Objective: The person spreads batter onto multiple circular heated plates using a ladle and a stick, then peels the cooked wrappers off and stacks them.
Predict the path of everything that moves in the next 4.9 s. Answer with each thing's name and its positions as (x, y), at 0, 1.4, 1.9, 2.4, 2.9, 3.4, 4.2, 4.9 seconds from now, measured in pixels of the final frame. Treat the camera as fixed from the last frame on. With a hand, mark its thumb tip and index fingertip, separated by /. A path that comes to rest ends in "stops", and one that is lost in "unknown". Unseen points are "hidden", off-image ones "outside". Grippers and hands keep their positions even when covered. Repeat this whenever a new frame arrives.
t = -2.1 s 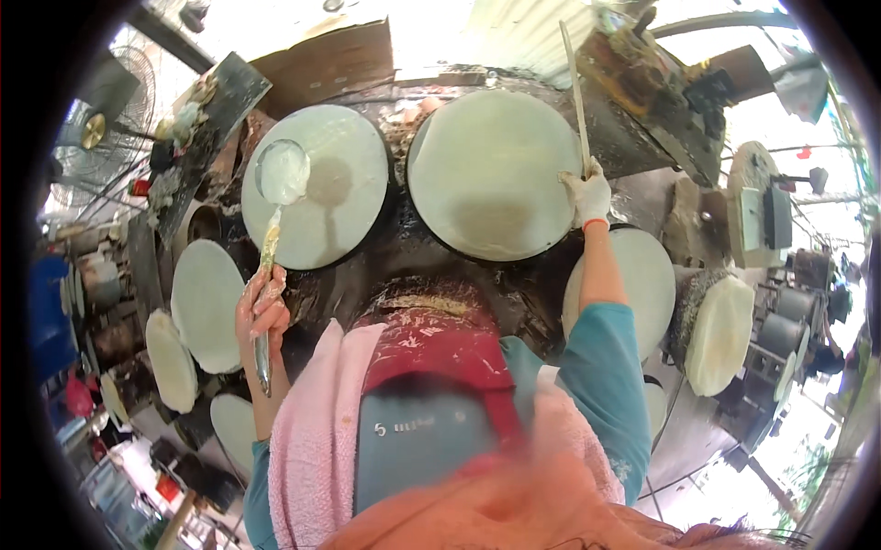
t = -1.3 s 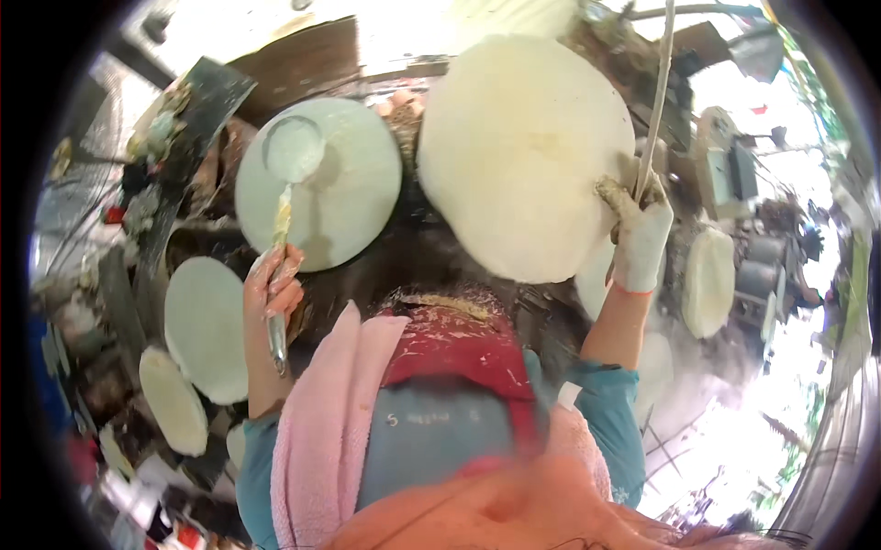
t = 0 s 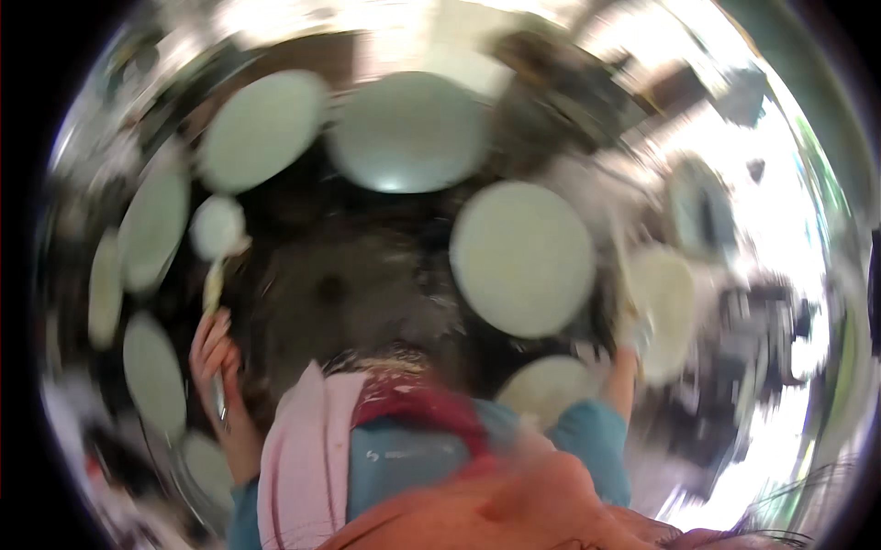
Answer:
metal ladle: (213, 282) (257, 469) (223, 530) (188, 533) (213, 322) (427, 110) (362, 97) (306, 122)
flat wooden stick: (624, 268) (257, 434) (245, 470) (208, 380) (357, 257) (492, 158) (448, 165) (464, 149)
left hand: (201, 325)/(220, 310) (264, 472)/(272, 474) (227, 533)/(227, 530) (201, 529)/(208, 527) (206, 337)/(219, 344) (425, 121)/(428, 138) (349, 126)/(356, 116) (310, 148)/(308, 157)
right hand: (630, 303)/(634, 305) (284, 435)/(280, 416) (284, 457)/(269, 448) (267, 401)/(255, 381) (384, 330)/(393, 308) (471, 229)/(490, 222) (438, 197)/(444, 196) (477, 186)/(478, 185)

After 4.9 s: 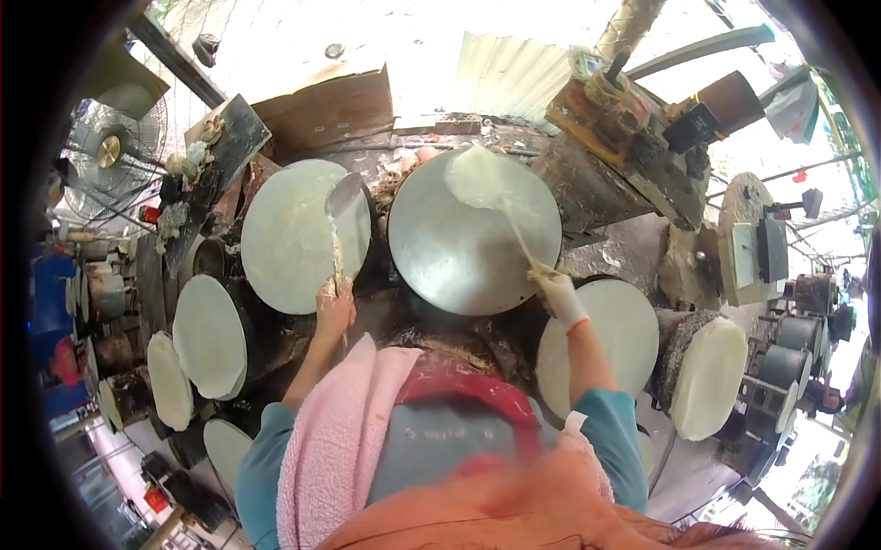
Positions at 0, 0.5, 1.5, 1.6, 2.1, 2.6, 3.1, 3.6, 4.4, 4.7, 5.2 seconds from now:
metal ladle: (337, 247) (334, 275) (395, 288) (408, 304) (317, 267) (315, 287) (343, 311) (344, 314) (383, 304) (421, 230) (450, 230)
flat wooden stick: (518, 234) (487, 240) (488, 282) (517, 275) (445, 260) (484, 271) (520, 246) (531, 202) (530, 280) (524, 272) (472, 284)
left hand: (352, 280)/(353, 286) (350, 311)/(344, 309) (372, 327)/(367, 320) (387, 336)/(385, 328) (320, 306)/(316, 301) (325, 332)/(323, 328) (356, 356)/(357, 354) (359, 353)/(359, 362) (394, 342)/(391, 354) (425, 259)/(416, 270) (454, 250)/(448, 255)
right hand: (539, 280)/(537, 272) (535, 278)/(527, 268) (541, 318)/(535, 300) (528, 336)/(518, 332) (429, 287)/(432, 288) (478, 313)/(483, 319) (528, 295)/(529, 302) (547, 254)/(566, 249) (526, 328)/(523, 323) (533, 315)/(529, 318) (452, 333)/(451, 322)

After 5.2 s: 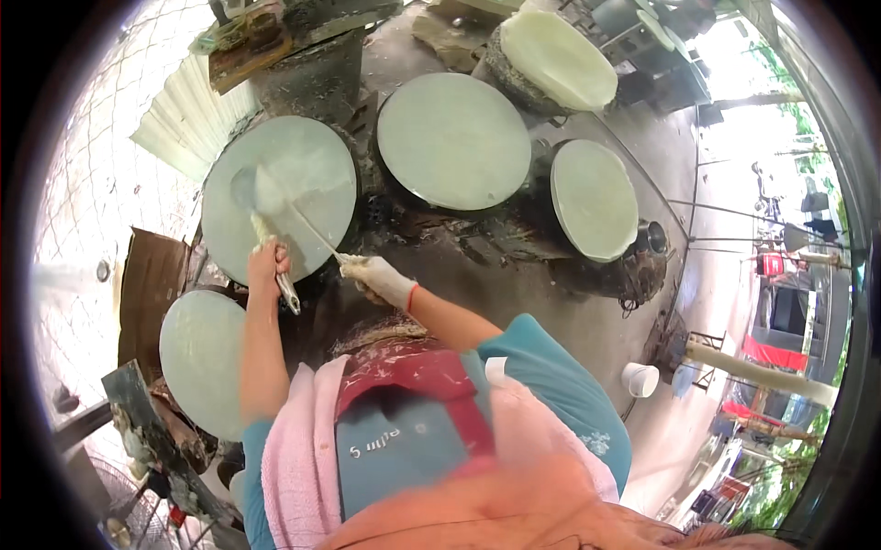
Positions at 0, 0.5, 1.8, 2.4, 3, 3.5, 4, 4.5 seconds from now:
metal ladle: (260, 227) (249, 269) outside outside outside outside outside outside
flat wooden stick: (314, 230) (340, 207) (351, 530) outside outside outside outside (224, 504)
thin round wrapper: (281, 512) (281, 512) (292, 520) outside outside outside outside outside
left hand: (280, 232)/(281, 240) (252, 297)/(260, 286) outside outside outside outside outside outside
right hand: (348, 272)/(342, 268) (364, 222)/(358, 220) (334, 506)/(324, 515) outside outside outside (292, 549)/(285, 547) (252, 484)/(235, 479)

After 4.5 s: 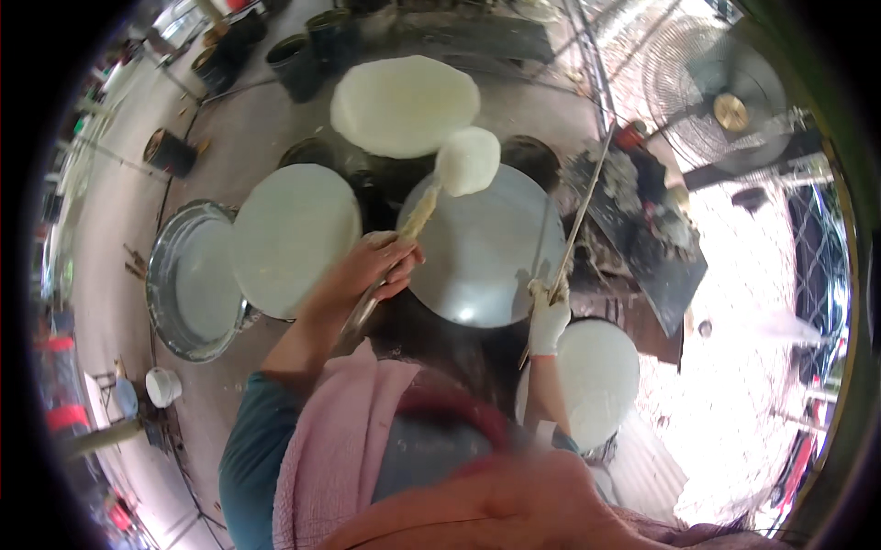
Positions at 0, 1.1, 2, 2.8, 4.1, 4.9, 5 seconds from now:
metal ladle: (424, 209) (435, 205) (359, 228) (350, 244) (332, 262) (340, 303) (346, 303)
flat wooden stick: (575, 231) (507, 258) (528, 223) (492, 225) (436, 264) (495, 294) (528, 273)
left hand: (412, 238)/(420, 261) (425, 234)/(420, 220) (360, 280)/(361, 277) (354, 285)/(345, 284) (324, 315)/(324, 307) (343, 354)/(347, 349) (348, 356)/(354, 352)
right hand: (539, 286)/(558, 273) (489, 302)/(497, 295) (545, 288)/(542, 280) (545, 267)/(539, 251) (423, 294)/(424, 296) (496, 336)/(498, 338) (529, 313)/(527, 318)

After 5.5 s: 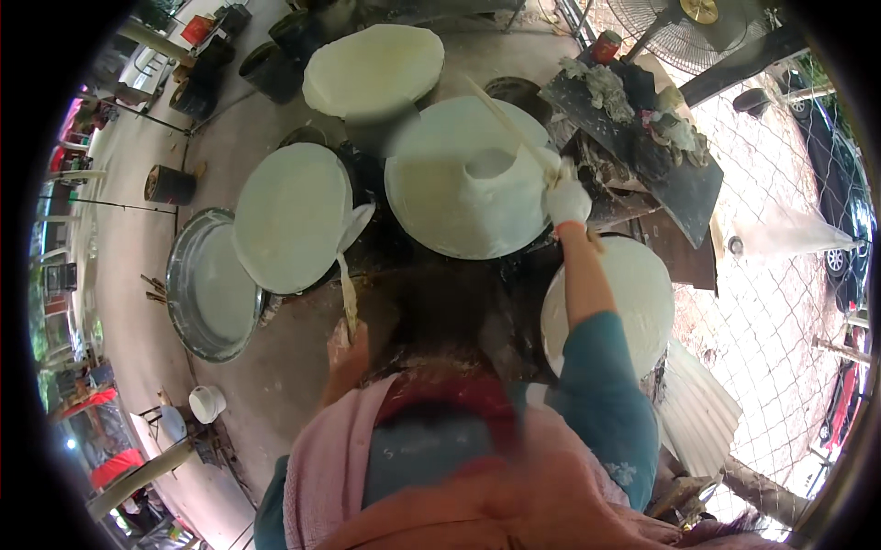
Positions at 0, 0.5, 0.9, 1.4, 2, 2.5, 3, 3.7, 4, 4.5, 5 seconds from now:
metal ladle: (346, 275) (354, 259) (365, 242) (441, 151) (457, 198) (303, 267) (198, 367) (197, 382) (196, 370) (196, 335) (198, 327)
flat wooden stick: (526, 144) (545, 202) (519, 216) (530, 240) (467, 210) (472, 232) (341, 250) (233, 203) (211, 108) (443, 15) (439, 61)
thin round wrapper: (292, 217) (292, 217) (292, 217) (292, 217) (292, 217) (292, 217) (292, 217) (281, 223) (263, 157) (350, 22) (366, 73)
left hand: (360, 331)/(361, 323) (370, 314)/(372, 306) (382, 297)/(379, 296) (452, 172)/(446, 183) (476, 210)/(476, 211) (299, 290)/(315, 284) (203, 376)/(208, 369) (203, 395)/(208, 391) (203, 382)/(206, 378) (201, 355)/(205, 348) (202, 348)/(204, 341)
right hand: (556, 177)/(566, 176) (539, 254)/(542, 243) (537, 268)/(531, 264) (546, 293)/(544, 283) (479, 274)/(473, 270) (512, 284)/(511, 271) (365, 298)/(366, 276) (265, 220)/(267, 203) (227, 119)/(237, 97) (429, 4)/(431, 12) (421, 78)/(434, 73)

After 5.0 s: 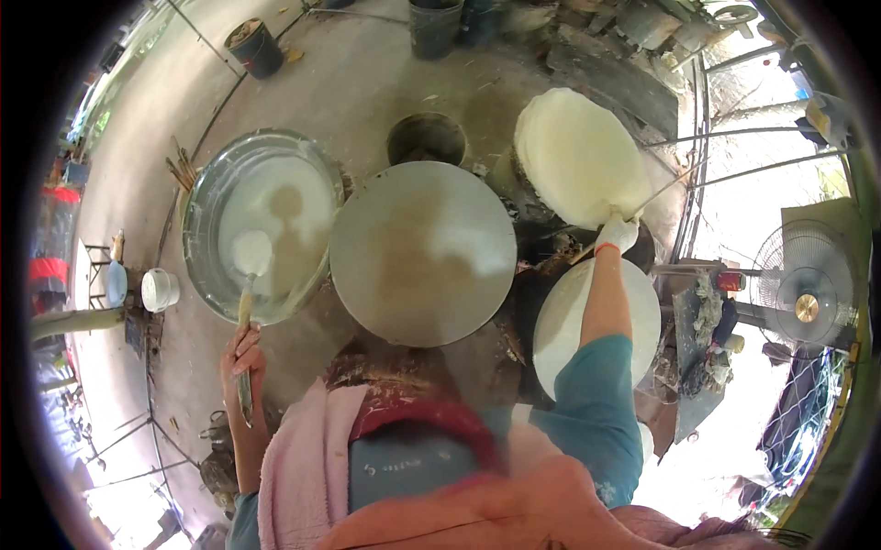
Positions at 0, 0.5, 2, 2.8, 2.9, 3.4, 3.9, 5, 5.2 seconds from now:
metal ladle: (246, 300) (263, 277) (157, 245) (413, 235) (443, 240) (325, 173) (306, 220) (287, 283) (287, 299)
flat wooden stick: (640, 209) (529, 284) (356, 319) (482, 303) (485, 286) (459, 259) (495, 269) (476, 216) (449, 272)
left hand: (240, 328)/(250, 326) (255, 293)/(257, 294) (151, 239)/(158, 248) (409, 250)/(411, 267) (442, 259)/(443, 271) (347, 231)/(342, 215) (302, 271)/(307, 259) (311, 340)/(305, 325) (311, 346)/(306, 335)
right hand: (617, 208)/(626, 211) (511, 316)/(529, 304) (338, 410)/(355, 392) (444, 373)/(461, 361) (453, 356)/(480, 347) (448, 326)/(454, 319) (473, 333)/(484, 322) (514, 274)/(511, 260) (488, 299)/(483, 287)

